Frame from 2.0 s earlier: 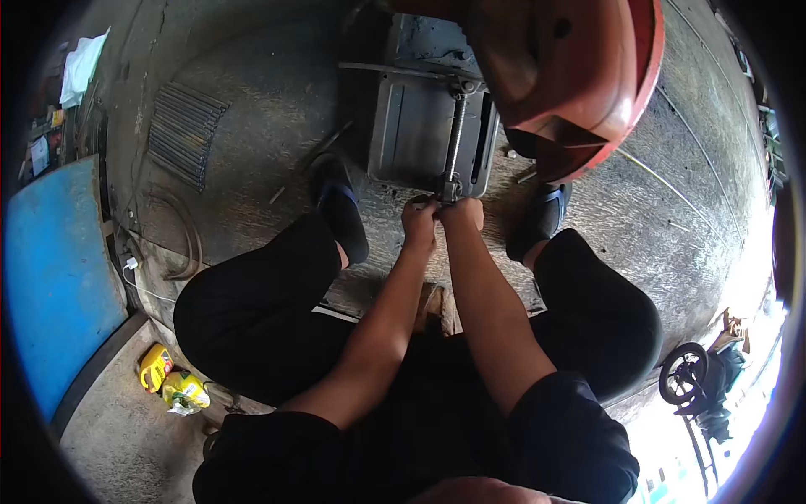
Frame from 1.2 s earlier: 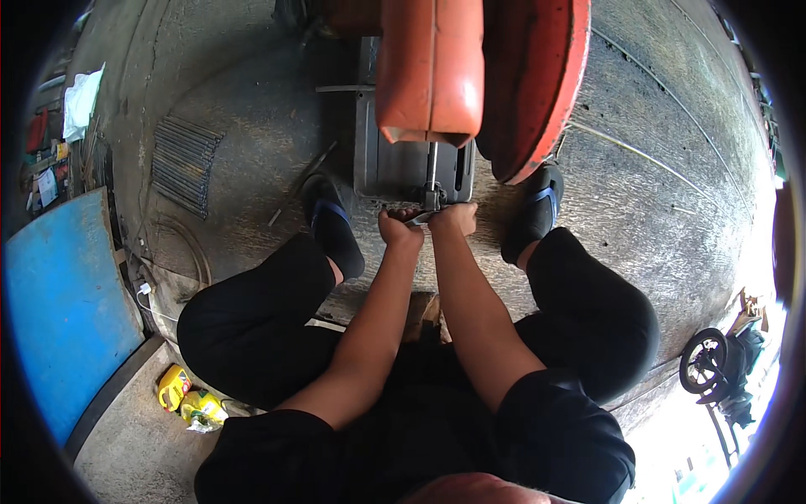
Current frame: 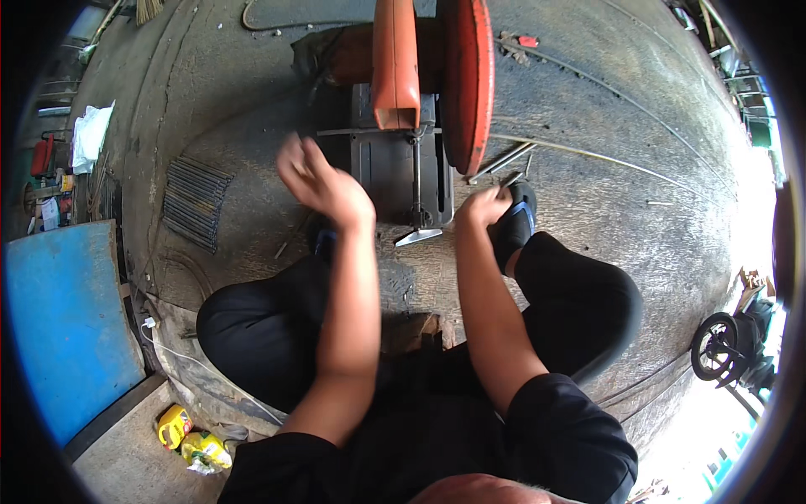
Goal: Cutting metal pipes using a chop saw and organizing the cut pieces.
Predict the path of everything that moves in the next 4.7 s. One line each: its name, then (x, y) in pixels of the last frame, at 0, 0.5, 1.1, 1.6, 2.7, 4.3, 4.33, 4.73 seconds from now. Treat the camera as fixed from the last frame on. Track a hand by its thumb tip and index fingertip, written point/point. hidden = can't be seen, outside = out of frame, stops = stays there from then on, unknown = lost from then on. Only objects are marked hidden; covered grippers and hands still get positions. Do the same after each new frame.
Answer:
orange chop saw head with handle and blade guard: (416, 63) (416, 42) (425, 17) (441, 21) (427, 37) (421, 91) (421, 91) (419, 97)
left hand: (319, 141)/(311, 137) (428, 3)/(416, 12) outside outside outside (418, 92)/(387, 54) (417, 94)/(388, 56) (421, 109)/(390, 73)
right hand: (499, 186)/(502, 187) (455, 5)/outside outside outside outside (463, 86)/(482, 48) (463, 87)/(482, 49) (461, 100)/(480, 61)

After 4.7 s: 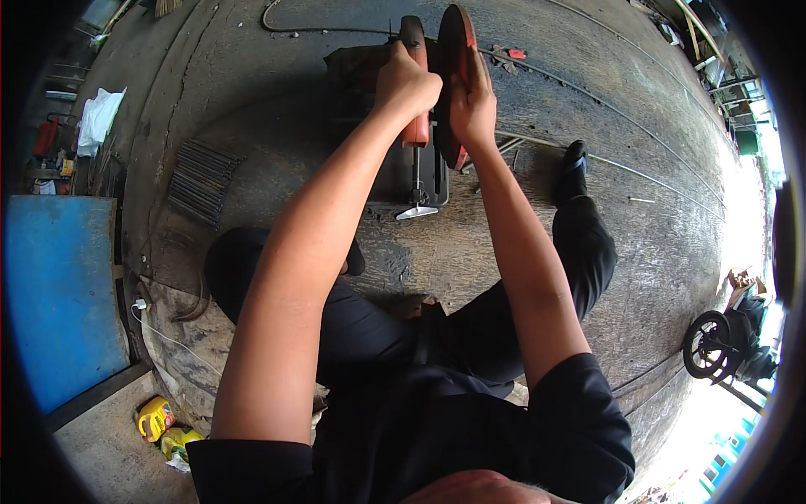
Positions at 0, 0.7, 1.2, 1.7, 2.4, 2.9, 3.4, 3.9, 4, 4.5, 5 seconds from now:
orange chop saw head with handle and blade guard: (426, 78) (425, 85) (425, 89) (425, 93) (424, 96) stops
left hand: (428, 82)/(405, 57) (429, 97)/(405, 63) (425, 102)/(396, 63) (425, 108)/(396, 68) (426, 114)/(396, 74) (426, 120)/(395, 80) (427, 124)/(403, 86) (427, 122)/(396, 84) (427, 122)/(396, 83) (428, 125)/(402, 86) (428, 125)/(404, 86)

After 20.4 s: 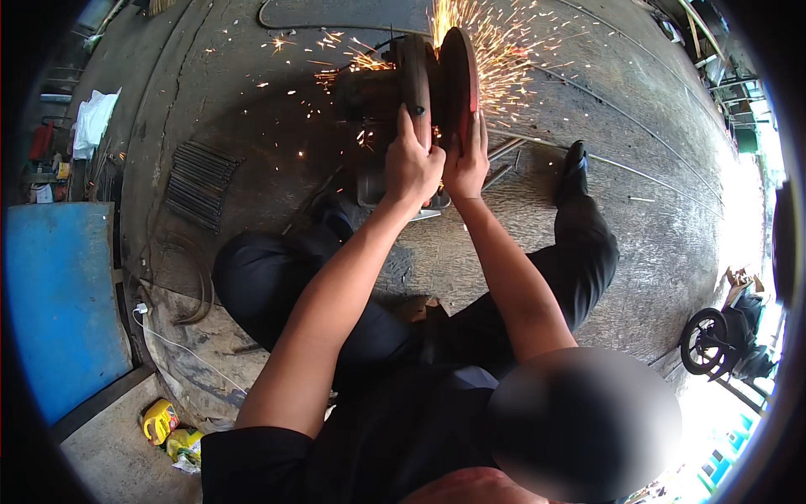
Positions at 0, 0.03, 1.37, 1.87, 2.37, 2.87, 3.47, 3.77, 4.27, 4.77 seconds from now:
orange chop saw head with handle and blade guard: (428, 115) (428, 114) (429, 57) (431, 59) (436, 64) (436, 65) stops
left hand: (434, 145)/(403, 105) (434, 146)/(404, 106) (445, 36)/(433, 42) (447, 37)/(436, 41) (451, 39)/(439, 44) (448, 37)/(442, 48) (442, 38)/(434, 50) stops
right hand: (457, 135)/(477, 109) (457, 135)/(477, 110) (408, 215)/(404, 216) (420, 220)/(409, 218) (369, 259)/(367, 256) (397, 225)/(412, 219) (377, 250)/(376, 251) (384, 247)/(383, 242) (436, 212)/(431, 213) (389, 243)/(394, 235)

